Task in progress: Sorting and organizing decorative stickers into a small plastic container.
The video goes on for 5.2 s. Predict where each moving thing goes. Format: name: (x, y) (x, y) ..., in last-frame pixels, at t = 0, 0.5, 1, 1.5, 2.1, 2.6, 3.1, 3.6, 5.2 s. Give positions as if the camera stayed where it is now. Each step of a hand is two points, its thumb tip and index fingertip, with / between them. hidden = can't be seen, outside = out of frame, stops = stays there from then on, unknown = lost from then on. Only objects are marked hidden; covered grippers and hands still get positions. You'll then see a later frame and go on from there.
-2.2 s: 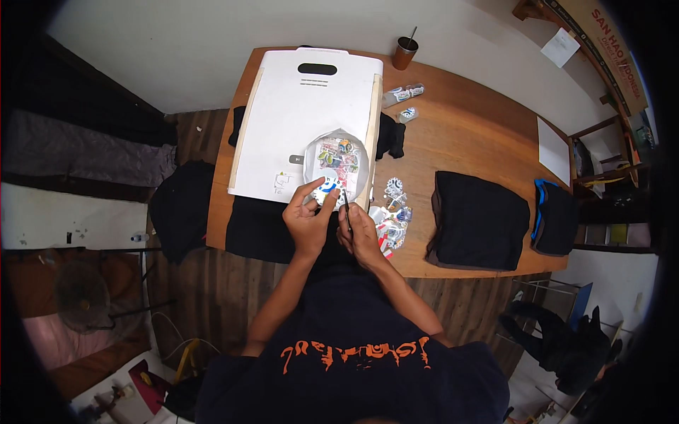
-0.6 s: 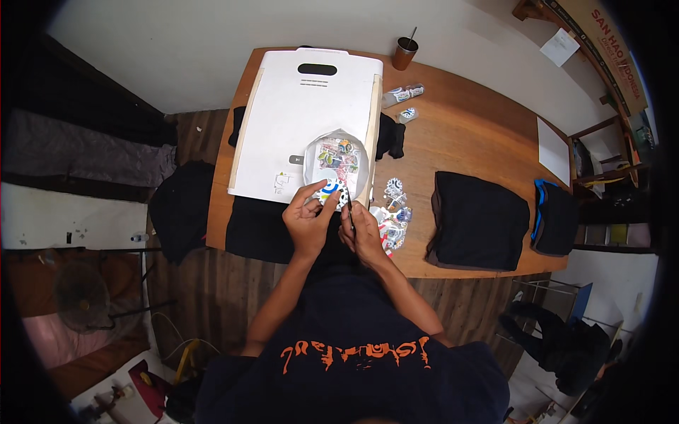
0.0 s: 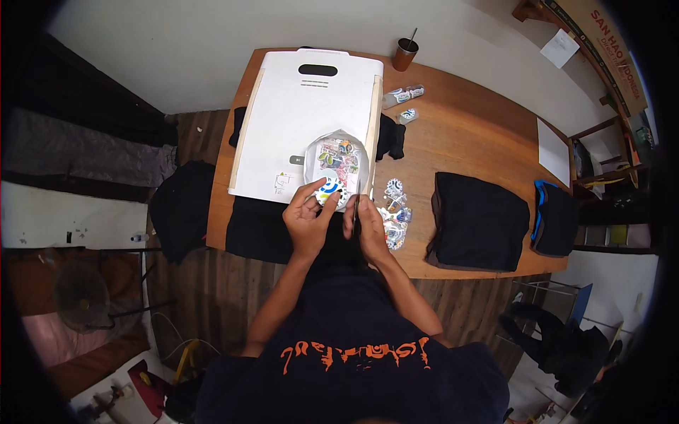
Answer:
small black thread snips: (356, 211) (380, 195) (370, 194) (363, 197) (354, 204) stops
right hand: (358, 196)/(342, 204) (353, 188)/(350, 191) (347, 189)/(344, 189) (336, 197)/(339, 199) (356, 194)/(338, 193) (351, 199)/(335, 206) (351, 199)/(334, 209) stops

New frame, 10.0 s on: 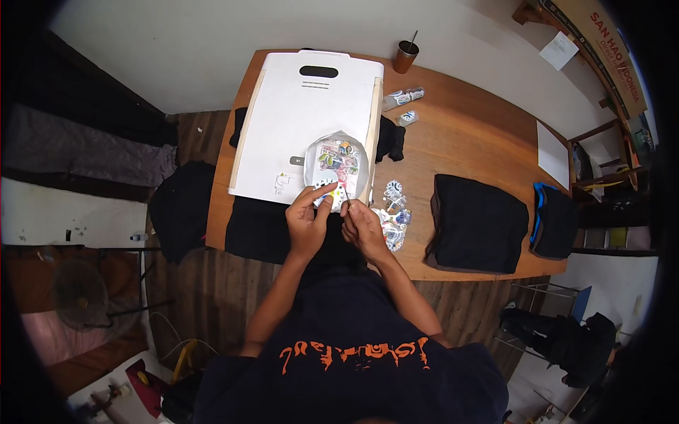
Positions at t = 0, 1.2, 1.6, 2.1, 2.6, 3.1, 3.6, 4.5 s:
round white sticker with blue and yellow logo: (330, 196) (330, 194) (331, 193) (331, 194) (332, 195) (332, 195) (354, 225) (355, 224)
small black thread snips: (348, 205) (349, 203) (350, 200) (350, 201) (349, 202) (351, 201) (382, 226) (385, 226)

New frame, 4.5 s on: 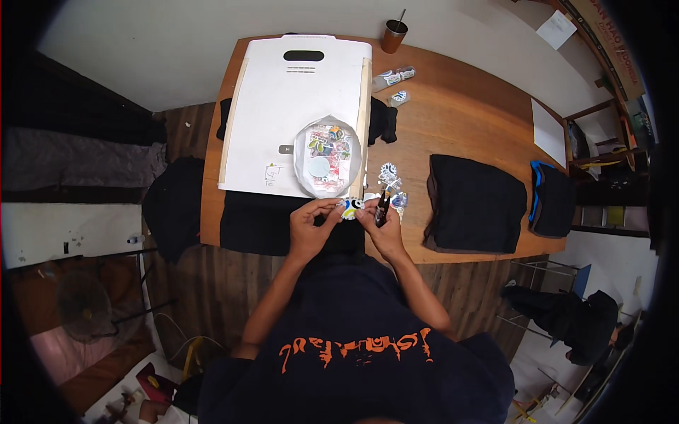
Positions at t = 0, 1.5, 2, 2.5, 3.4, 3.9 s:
round white sticker with blue and yellow logo: (351, 209) (329, 188) (330, 189) (333, 191) (333, 190) (343, 195)
small black thread snips: (382, 209) (350, 200) (348, 199) (348, 198) (361, 193) (368, 191)
left hand: (336, 209)/(335, 198) (322, 190)/(319, 174) (326, 191)/(323, 176) (327, 193)/(325, 178) (327, 192)/(324, 177) (333, 200)/(329, 197)
right hand: (353, 211)/(357, 206) (352, 197)/(333, 205) stops

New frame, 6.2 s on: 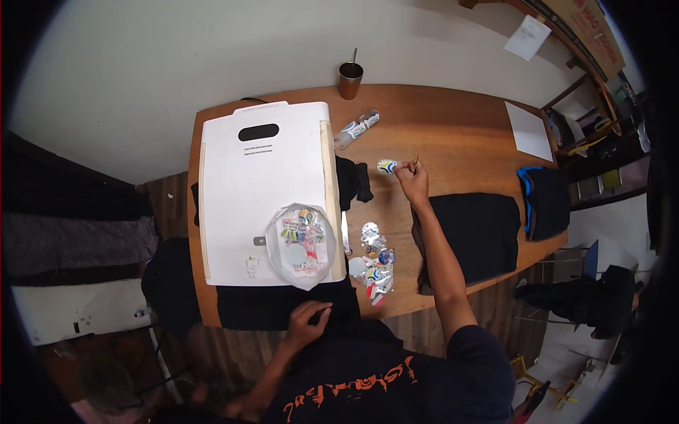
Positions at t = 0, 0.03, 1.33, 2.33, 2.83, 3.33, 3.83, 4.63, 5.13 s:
small black thread snips: (415, 167) (420, 170) (384, 259) (391, 224) (376, 235) (371, 235) (384, 229) (362, 254) (361, 257)
clear strip of three round stickers: (387, 166) (391, 170) (338, 278) (313, 251) (312, 283) (332, 293) (332, 298) (326, 284) (328, 287)
left hand: (323, 310)/(324, 304) (327, 308)/(328, 302) (318, 250)/(299, 219) (258, 267)/(253, 243) (271, 260)/(268, 245) (321, 283)/(326, 264) (328, 291)/(328, 253) (321, 278)/(309, 231) (322, 281)/(311, 233)
right hand: (395, 165)/(408, 170) (396, 168)/(409, 173) (355, 270)/(374, 268) (351, 229)/(379, 230) (341, 247)/(369, 244) (337, 254)/(366, 244) (367, 237)/(370, 237) (368, 254)/(363, 265) (367, 258)/(363, 267)

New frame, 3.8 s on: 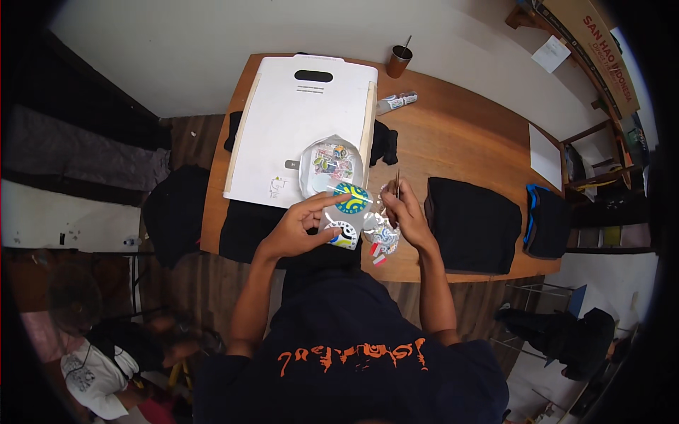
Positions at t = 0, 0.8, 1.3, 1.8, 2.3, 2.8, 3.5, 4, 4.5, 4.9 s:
small black thread snips: (398, 189) (374, 205) (372, 208) (369, 210) (370, 212) (368, 212) (361, 214) stops
left hand: (335, 232)/(345, 194) (333, 217)/(333, 170) (333, 220)/(334, 172) (334, 223)/(336, 175) (337, 224)/(339, 175) (334, 225)/(337, 177) (338, 228)/(343, 181) stops
right hand: (381, 191)/(383, 194) (380, 204)/(372, 217) (379, 209)/(371, 220) (376, 209)/(370, 220) (376, 211)/(370, 222) (376, 212)/(370, 222) (371, 211)/(364, 222) stops

